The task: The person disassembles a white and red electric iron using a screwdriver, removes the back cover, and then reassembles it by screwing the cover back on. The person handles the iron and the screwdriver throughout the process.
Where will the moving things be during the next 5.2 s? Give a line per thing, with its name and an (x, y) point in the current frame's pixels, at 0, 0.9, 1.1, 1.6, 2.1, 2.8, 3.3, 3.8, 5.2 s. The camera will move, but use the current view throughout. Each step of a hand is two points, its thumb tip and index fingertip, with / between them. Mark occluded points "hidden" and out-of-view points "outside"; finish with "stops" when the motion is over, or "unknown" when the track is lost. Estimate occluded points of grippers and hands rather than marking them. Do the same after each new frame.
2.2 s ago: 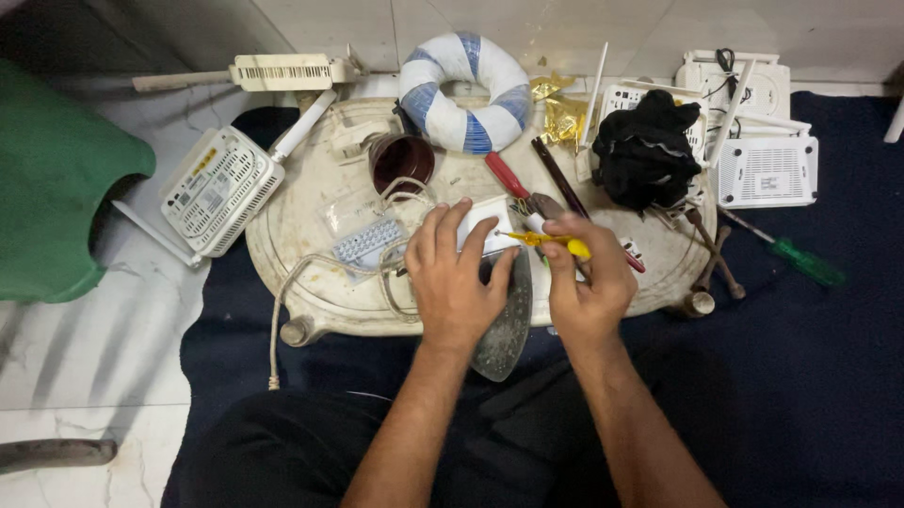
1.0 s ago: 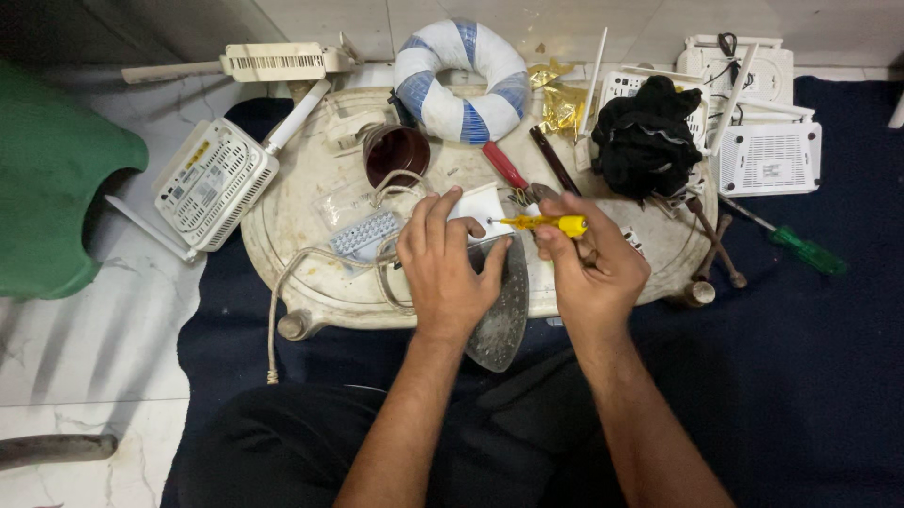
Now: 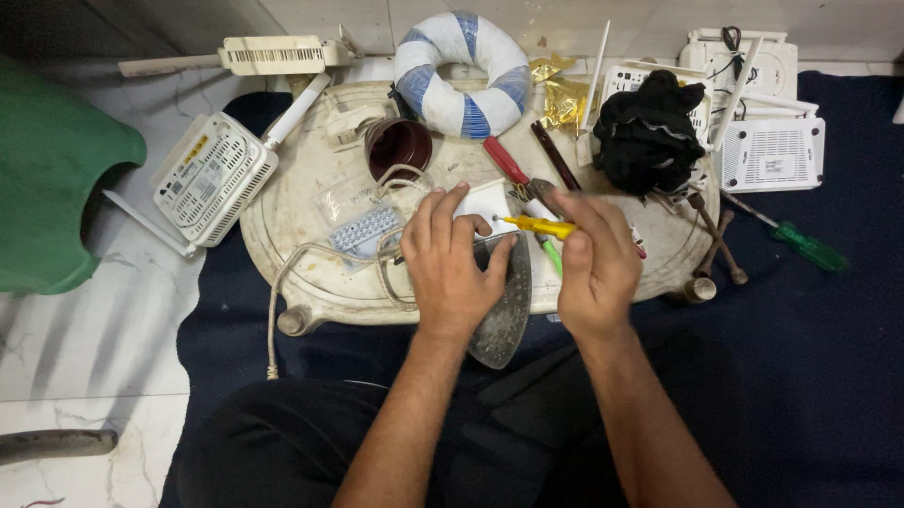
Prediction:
left hand: (509, 239)/(483, 231) (509, 239)/(481, 229) (508, 238)/(480, 230) (506, 238)/(479, 229) (501, 235)/(476, 221) (503, 232)/(491, 217) (493, 229)/(472, 199) (499, 233)/(474, 199) (499, 235)/(472, 199)
right hand: (572, 229)/(561, 200) (548, 225)/(569, 208) (553, 223)/(562, 198) (551, 220)/(570, 220) (567, 221)/(547, 224) (569, 218)/(540, 217) (548, 234)/(557, 214) (570, 212)/(576, 207) (550, 225)/(562, 206)

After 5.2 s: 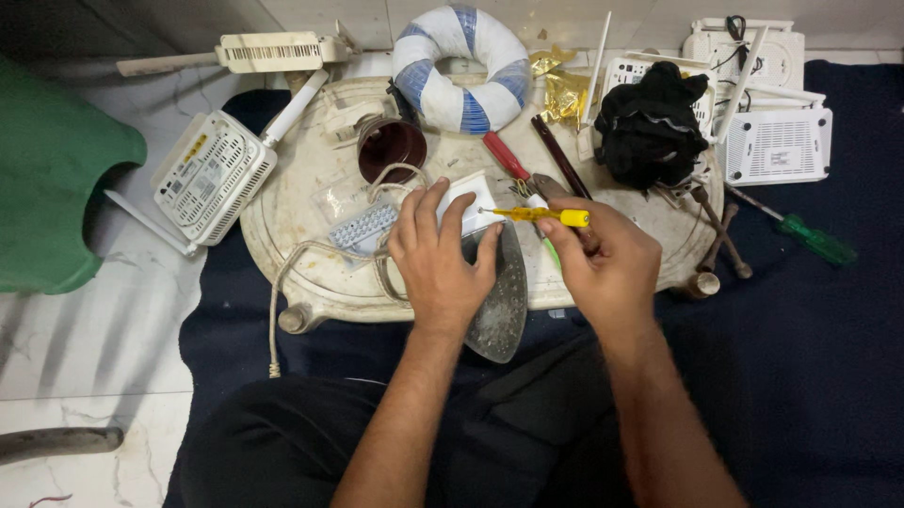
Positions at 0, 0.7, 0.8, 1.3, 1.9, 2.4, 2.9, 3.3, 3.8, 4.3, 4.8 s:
yellow screwdriver: (540, 214) (537, 223) (531, 223) (554, 216) (547, 217) (547, 215) (533, 232) (524, 237) (551, 212) stops
left hand: (496, 232)/(468, 196) (499, 233)/(473, 195) (500, 234)/(476, 196) (511, 239)/(487, 200) (505, 235)/(480, 199) (505, 237)/(482, 206) (504, 237)/(482, 205) (506, 239)/(486, 206) (513, 245)/(495, 206) (511, 244)/(491, 208) (513, 245)/(491, 216)
right hand: (547, 221)/(559, 203) (542, 227)/(529, 202) (545, 233)/(529, 203) (564, 207)/(569, 190) (561, 204)/(566, 194) (563, 211)/(573, 207) (561, 232)/(533, 221) (541, 256)/(518, 224) (561, 211)/(574, 194) (552, 214)/(577, 208) (577, 218)/(554, 202)

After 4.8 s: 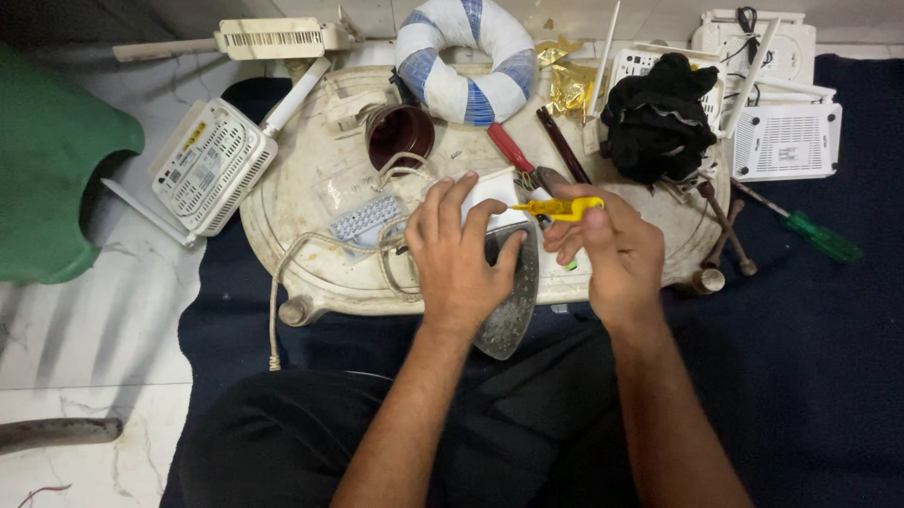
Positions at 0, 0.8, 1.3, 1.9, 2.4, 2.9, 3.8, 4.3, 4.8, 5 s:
yellow screwdriver: (557, 207) (563, 217) (558, 206) (548, 214) (563, 218) (556, 219) (554, 236) stops
left hand: (520, 239)/(498, 209) (519, 238)/(498, 209) (517, 237)/(496, 208) (517, 238)/(495, 206) (514, 235)/(491, 204) (515, 236)/(492, 205) (514, 234)/(490, 205) (517, 238)/(484, 185) (516, 250)/(473, 178) (516, 253)/(472, 179)
right hand: (588, 212)/(563, 195) (606, 194)/(558, 209) (581, 205)/(579, 185) (587, 209)/(557, 203) (583, 214)/(584, 215) (562, 217)/(563, 206) (540, 240)/(566, 228) (542, 253)/(559, 225) (543, 244)/(555, 237) (547, 230)/(557, 237)

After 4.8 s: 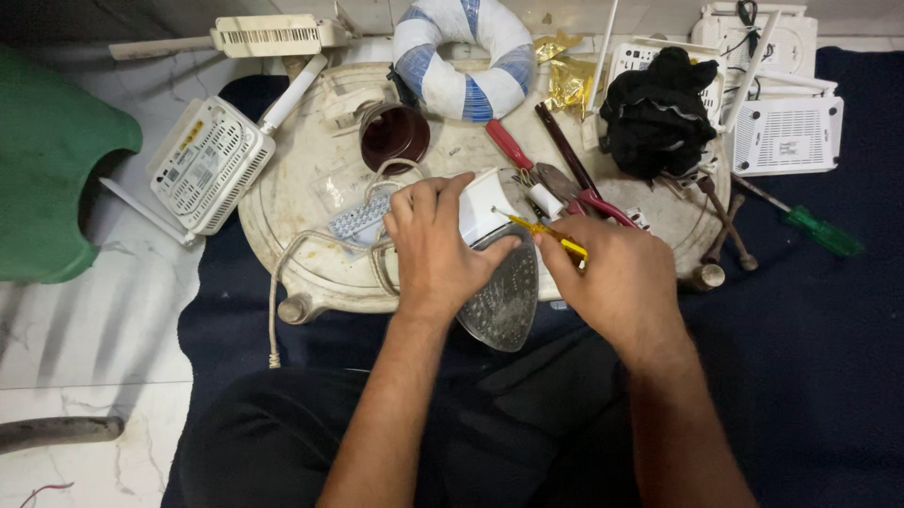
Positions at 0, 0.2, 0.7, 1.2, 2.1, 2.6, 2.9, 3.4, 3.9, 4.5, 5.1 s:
white and red electric iron: (489, 258) (490, 261) (490, 264) (483, 270) (486, 277) (487, 275) (489, 277) (477, 273) (488, 269) (504, 253) (502, 258)
yellow screwdriver: (545, 233) (546, 233) (544, 244) (537, 254) (546, 265) (543, 266) (556, 293) (585, 224) (530, 237) hidden hidden
left hand: (513, 248)/(468, 176) (512, 250)/(467, 176) (521, 254)/(482, 181) (513, 263)/(481, 187) (516, 273)/(491, 191) (515, 275)/(497, 193) (520, 272)/(501, 193) (498, 258)/(467, 181) (479, 220)/(476, 184) (458, 227)/(479, 216) (468, 230)/(457, 194)
right hand: (538, 241)/(551, 234) (543, 227)/(553, 234) (531, 251)/(556, 237) (527, 259)/(542, 240) (540, 263)/(544, 257) (534, 267)/(547, 272) (539, 256)/(530, 277) (572, 228)/(562, 226) (541, 219)/(542, 210) (526, 221)/(519, 207) (540, 215)/(521, 206)

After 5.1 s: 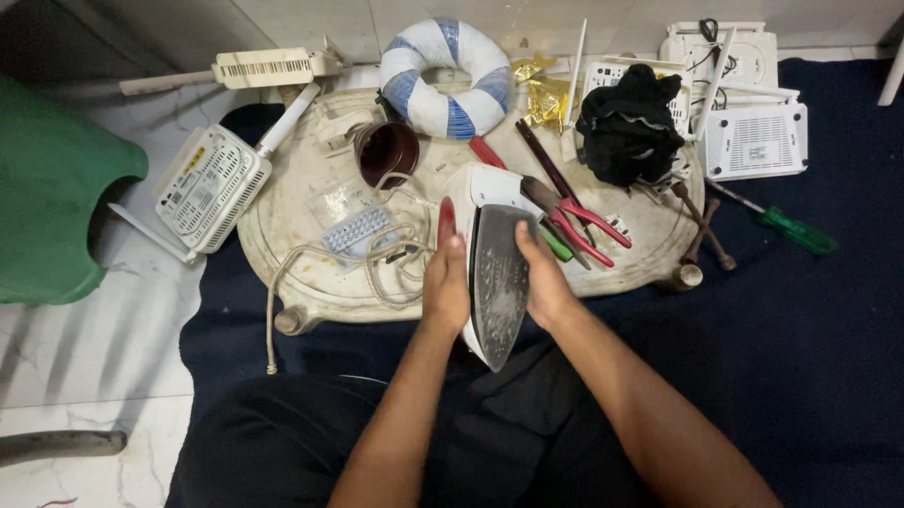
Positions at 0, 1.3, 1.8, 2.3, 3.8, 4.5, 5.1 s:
white and red electric iron: (489, 264) (467, 263) (480, 258) (479, 257) (486, 264) (470, 259) (484, 269)
left hand: (455, 237)/(444, 205) (480, 246)/(456, 220) (429, 232)/(404, 217) (462, 243)/(427, 219) (472, 247)/(456, 215) (426, 218)/(449, 221) (416, 236)/(452, 224)
right hand: (523, 222)/(506, 215) (516, 235)/(501, 221) (535, 224)/(495, 228) (546, 222)/(493, 224) (508, 235)/(493, 220) (526, 219)/(507, 207) (513, 224)/(501, 224)

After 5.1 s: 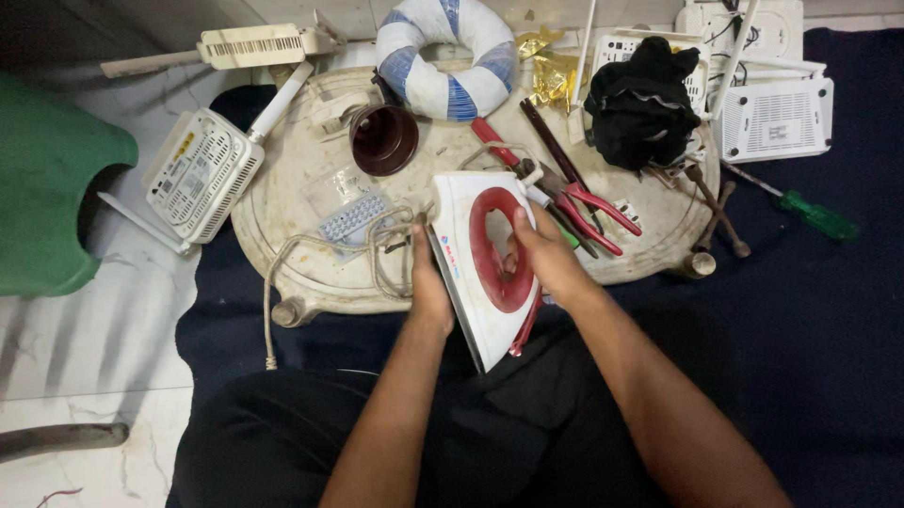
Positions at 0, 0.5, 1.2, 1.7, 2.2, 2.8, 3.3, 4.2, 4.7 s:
white and red electric iron: (486, 262) (494, 237) (477, 237) (490, 248) stops
beige iron power cord: (362, 247) (362, 247) (362, 247) (362, 247) (362, 247) (376, 237) (379, 242) (438, 235) (458, 233)
left hand: (414, 226)/(453, 212) (422, 219)/(459, 211) (455, 228)/(451, 224) (479, 228)/(474, 235) (467, 224)/(459, 216) (428, 234)/(419, 233) (330, 265)/(327, 237) (472, 248)/(471, 228) (453, 277)/(429, 239)
right hand: (517, 213)/(505, 212) (535, 195)/(524, 196) (513, 222)/(505, 209) (516, 218)/(487, 224) (517, 211)/(503, 215) (492, 254)/(489, 246) (436, 293)/(439, 270) (369, 291)/(380, 253) (511, 194)/(492, 207)

